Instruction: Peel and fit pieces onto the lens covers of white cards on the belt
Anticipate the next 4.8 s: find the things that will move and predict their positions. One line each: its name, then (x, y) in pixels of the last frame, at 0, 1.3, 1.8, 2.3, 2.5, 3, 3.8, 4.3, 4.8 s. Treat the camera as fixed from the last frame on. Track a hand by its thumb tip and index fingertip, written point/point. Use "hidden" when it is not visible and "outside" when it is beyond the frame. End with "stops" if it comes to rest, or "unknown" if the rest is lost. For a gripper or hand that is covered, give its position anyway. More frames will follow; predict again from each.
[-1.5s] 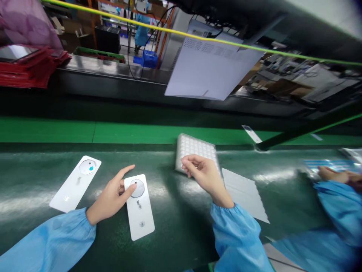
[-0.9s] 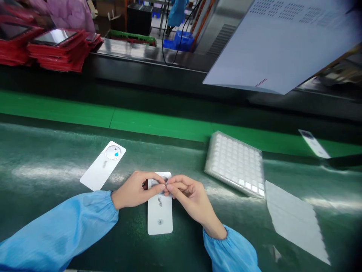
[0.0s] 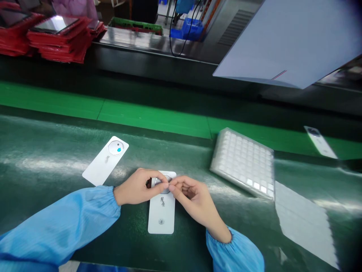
white card with round lens cover: (162, 203) (163, 210) (162, 200) (157, 199) stops
left hand: (169, 185)/(169, 189) (169, 190)/(170, 188) (169, 186)/(170, 186) (166, 186)/(168, 180) (166, 188)/(169, 170) (166, 190)/(170, 164) stops

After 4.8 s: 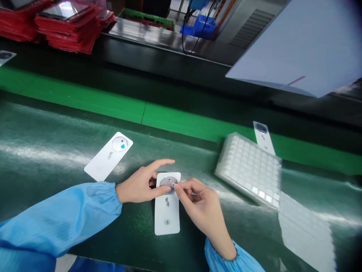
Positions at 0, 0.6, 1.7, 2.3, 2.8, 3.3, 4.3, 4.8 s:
white card with round lens cover: (167, 203) (170, 201) (186, 161) (183, 110) (153, 101) stops
white card with round lens cover: (109, 157) (109, 157) (109, 157) (109, 161) (126, 174) (136, 177) (146, 190) (144, 184)
left hand: (170, 190)/(174, 162) (171, 189)/(168, 154) (151, 154)/(142, 127) (122, 153)/(109, 122) (141, 158)/(135, 152) (140, 156)/(136, 150) (150, 174)/(149, 168) (147, 170)/(142, 164)
right hand: (175, 185)/(174, 192) (176, 184)/(181, 194) (180, 163)/(173, 163) (169, 136)/(176, 123) (163, 135)/(162, 128) (158, 143)/(153, 136) (150, 166)/(145, 169) outside

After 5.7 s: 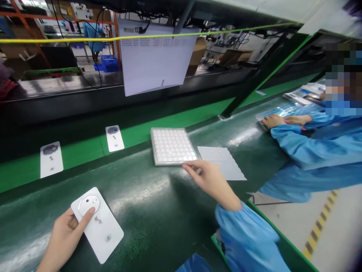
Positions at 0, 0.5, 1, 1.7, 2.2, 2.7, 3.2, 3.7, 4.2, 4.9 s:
white card with round lens cover: (98, 224) (100, 225) (101, 226) (102, 226) (100, 223) (100, 223) (100, 223) (100, 223) (107, 226) (126, 237)
white card with round lens cover: (115, 138) (115, 138) (115, 138) (115, 138) (115, 138) (83, 148) (45, 160) (53, 214) (58, 212) (58, 212)
left hand: (97, 209)/(94, 205) (94, 210)/(97, 207) (94, 210)/(97, 208) (93, 212)/(95, 200) (90, 167)/(68, 159) unknown
right hand: (185, 167)/(182, 170) (166, 149)/(166, 151) (167, 150)/(167, 152) (168, 154)/(166, 155) (167, 155)/(165, 156) (173, 153)/(171, 152) (169, 155)/(168, 158) (146, 174)/(146, 176) (123, 194)/(124, 193) (125, 214)/(115, 214)

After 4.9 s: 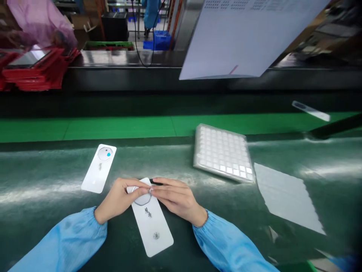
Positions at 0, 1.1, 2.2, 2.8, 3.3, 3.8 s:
left hand: (149, 190)/(152, 191) (152, 195)/(153, 196) (151, 195)/(153, 198) (150, 197)/(149, 182) (149, 197)/(150, 176) (149, 199)/(150, 175)
right hand: (156, 197)/(148, 194) (152, 191)/(152, 193) (153, 194)/(153, 196) (156, 189)/(156, 196) (154, 194)/(153, 196) (153, 193)/(153, 197)

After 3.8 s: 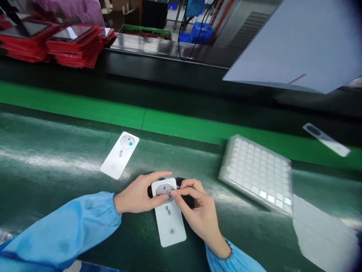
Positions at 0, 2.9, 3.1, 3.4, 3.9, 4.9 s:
white card with round lens cover: (169, 212) (198, 193) (202, 195) (179, 162) (178, 104) (178, 104)
white card with round lens cover: (120, 155) (120, 155) (120, 155) (120, 155) (114, 155) (153, 187)
right hand: (173, 192)/(171, 196) (167, 191)/(162, 174) (173, 197)/(165, 181) (181, 172)/(177, 173) (169, 141)/(165, 137) (168, 171)/(162, 169)

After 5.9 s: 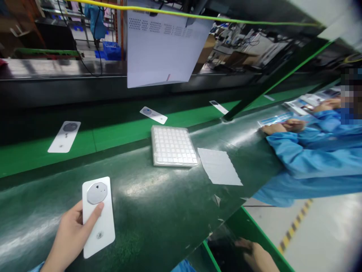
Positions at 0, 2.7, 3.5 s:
right hand: (234, 244)/(241, 250) (100, 208)/(104, 205) (102, 207)/(107, 210)

